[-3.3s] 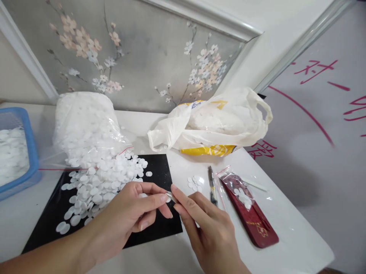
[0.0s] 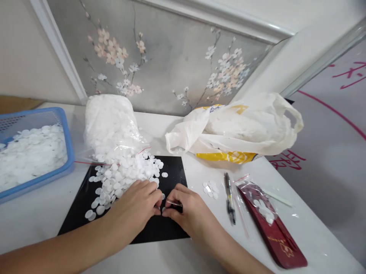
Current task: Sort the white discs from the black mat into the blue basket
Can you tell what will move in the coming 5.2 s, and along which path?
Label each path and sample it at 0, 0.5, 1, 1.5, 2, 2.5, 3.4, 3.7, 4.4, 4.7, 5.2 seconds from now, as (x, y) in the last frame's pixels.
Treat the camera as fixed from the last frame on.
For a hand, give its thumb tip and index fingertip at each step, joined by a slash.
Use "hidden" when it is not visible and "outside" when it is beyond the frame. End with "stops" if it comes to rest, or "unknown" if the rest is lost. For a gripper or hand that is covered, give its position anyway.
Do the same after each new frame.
red-handled thread snips: (174, 203) (169, 201) (188, 188) (187, 195) (195, 184) (185, 196) (169, 199) (169, 200) (168, 204) (168, 205) (187, 188)
small white disc: (164, 209) (158, 197) (170, 197) (166, 204) (159, 204) (153, 197) (160, 196) (161, 197) (163, 203) stops
small white disc: hidden hidden hidden hidden (147, 221) (141, 214) hidden hidden (140, 207) stops
left hand: (155, 205)/(156, 210) (133, 190)/(143, 194) (157, 192)/(157, 200) (167, 207)/(165, 213) (162, 202)/(155, 212) (157, 192)/(150, 205) (164, 189)/(164, 199) (163, 193)/(163, 198) (164, 200)/(165, 205) (163, 201)/(166, 207) (164, 200)/(167, 203)
right hand: (170, 210)/(169, 210) (166, 197)/(161, 201) (169, 189)/(177, 203) (166, 193)/(174, 207) (177, 182)/(180, 184) (161, 193)/(159, 200) (179, 204)/(167, 182) (179, 207)/(165, 187) (177, 209)/(162, 191) (178, 210)/(163, 192) (184, 198)/(169, 182)

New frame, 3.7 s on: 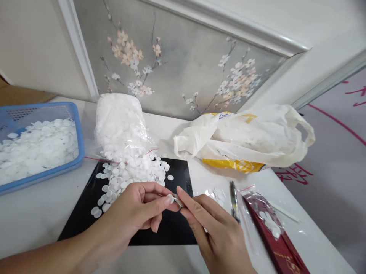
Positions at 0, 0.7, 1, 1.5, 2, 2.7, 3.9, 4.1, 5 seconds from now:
red-handled thread snips: (179, 202) (178, 206) (178, 207) (196, 192) (210, 181) (156, 210) (176, 197) (177, 196) (172, 195)
left hand: (174, 195)/(172, 200) (173, 201)/(174, 207) (173, 202)/(175, 209) (174, 202)/(175, 205) (57, 135)/(61, 142) (131, 212)/(132, 215) (143, 195)/(150, 192) (141, 192)/(149, 196) (144, 202)/(145, 210)
right hand: (189, 210)/(176, 189) (187, 212)/(173, 192) (187, 213)/(173, 193) (193, 201)/(178, 184) (200, 181)/(202, 188) (151, 211)/(150, 218) (157, 203)/(159, 204) (161, 199)/(163, 201) (156, 202)/(163, 203)

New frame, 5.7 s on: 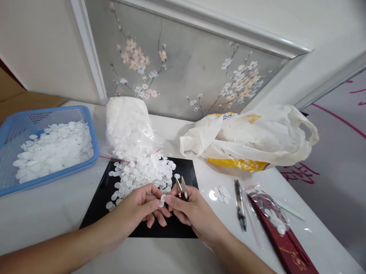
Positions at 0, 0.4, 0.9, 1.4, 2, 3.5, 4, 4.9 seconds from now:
red-handled thread snips: (182, 190) (185, 184) (173, 192) (181, 190) (183, 189) (178, 193) (179, 191) (152, 209)
small white disc: hidden hidden hidden hidden (138, 203) hidden hidden (129, 224)
small white disc: (164, 199) hidden hidden hidden (147, 197) (159, 204) (159, 201) (136, 220)
small white disc: hidden hidden hidden (161, 200) (166, 196) (164, 199) (167, 201) (134, 213)
left hand: (165, 200)/(166, 203) (158, 188)/(146, 202) (151, 187)/(153, 190) (163, 200)/(159, 199) (152, 185)/(155, 198) (161, 203)/(159, 200) (160, 202)/(163, 198) (152, 202)/(150, 209)
right hand: (164, 197)/(173, 202) (173, 191)/(176, 188) (163, 194)/(164, 199) (163, 194)/(166, 207) (165, 191)/(169, 197) (163, 197)/(170, 203) (163, 197)/(172, 201) (155, 212)/(145, 224)

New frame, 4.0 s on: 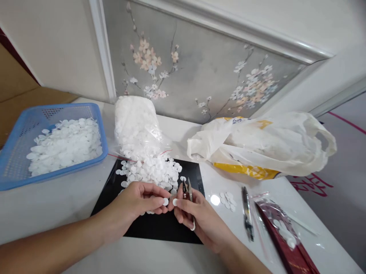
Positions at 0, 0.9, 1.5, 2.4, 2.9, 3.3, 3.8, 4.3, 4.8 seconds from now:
red-handled thread snips: (188, 193) (161, 210) (232, 199) (223, 206) (221, 207) (221, 208) (222, 209) (223, 211) (224, 212)
small white disc: (166, 202) (144, 219) hidden hidden hidden hidden hidden hidden hidden
small white disc: (175, 202) (143, 212) (208, 200) (215, 198) (219, 200) (218, 203) (218, 204) (217, 208) (218, 209)
left hand: (168, 203)/(170, 199) (161, 203)/(158, 210) (218, 200)/(208, 198) (223, 200)/(218, 201) (223, 201)/(219, 210) (221, 202)/(220, 213) (221, 203)/(220, 213) (220, 206)/(219, 216) (224, 208)/(221, 215)
right hand: (171, 198)/(180, 203) (164, 213)/(155, 225) (210, 195)/(213, 202) (229, 220)/(229, 193) (229, 221)/(225, 194) (229, 221)/(223, 194) (231, 222)/(220, 197) (234, 225)/(220, 202) (235, 228)/(223, 204)

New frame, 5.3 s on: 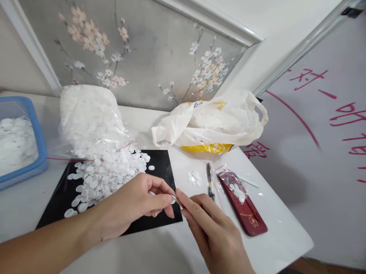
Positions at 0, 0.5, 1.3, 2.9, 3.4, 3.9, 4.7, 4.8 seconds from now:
red-handled thread snips: (178, 202) (179, 203) (201, 191) (150, 197) (160, 187) (168, 179) (161, 188) (160, 188)
small white disc: hidden hidden hidden (124, 205) (129, 209) (134, 214) (112, 211) (112, 211)
small white disc: hidden hidden hidden (140, 203) (149, 200) stops
left hand: (177, 198)/(176, 204) (175, 200)/(177, 204) (166, 174)/(160, 185) (106, 199)/(115, 210) (127, 209)/(128, 220) (129, 206)/(128, 211) (135, 205)/(137, 195) (135, 205)/(137, 194)
right hand: (187, 212)/(175, 191) (188, 213)/(174, 192) (199, 190)/(196, 188) (145, 200)/(141, 204) (154, 197)/(151, 201) (163, 180)/(159, 184) (153, 187)/(149, 193) (152, 188)/(148, 194)

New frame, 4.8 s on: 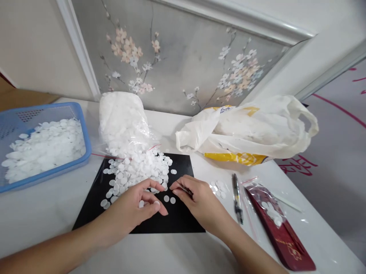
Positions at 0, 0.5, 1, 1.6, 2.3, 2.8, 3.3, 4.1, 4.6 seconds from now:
red-handled thread snips: (185, 190) (182, 197) (185, 194) (182, 193) (185, 195) (162, 186) (173, 196) (179, 199) (180, 198)
small white disc: (173, 200) (163, 201) (163, 199) hidden hidden hidden hidden hidden hidden
small white disc: hidden hidden hidden hidden hidden hidden hidden (163, 200) (163, 208)
left hand: (162, 202)/(163, 193) (167, 202)/(157, 207) (164, 189)/(162, 201) (153, 182)/(157, 187) (155, 185)/(145, 210) (46, 130)/(41, 136) (136, 208)/(143, 204) (157, 198)/(156, 206) (158, 203)/(156, 206)
right hand: (176, 188)/(173, 194) (161, 202)/(168, 213) (162, 198)/(173, 208) (171, 201)/(172, 202) (168, 189)/(163, 196) (161, 197)/(146, 193) (165, 196)/(165, 201) (168, 201)/(168, 205) (169, 197)/(171, 205)

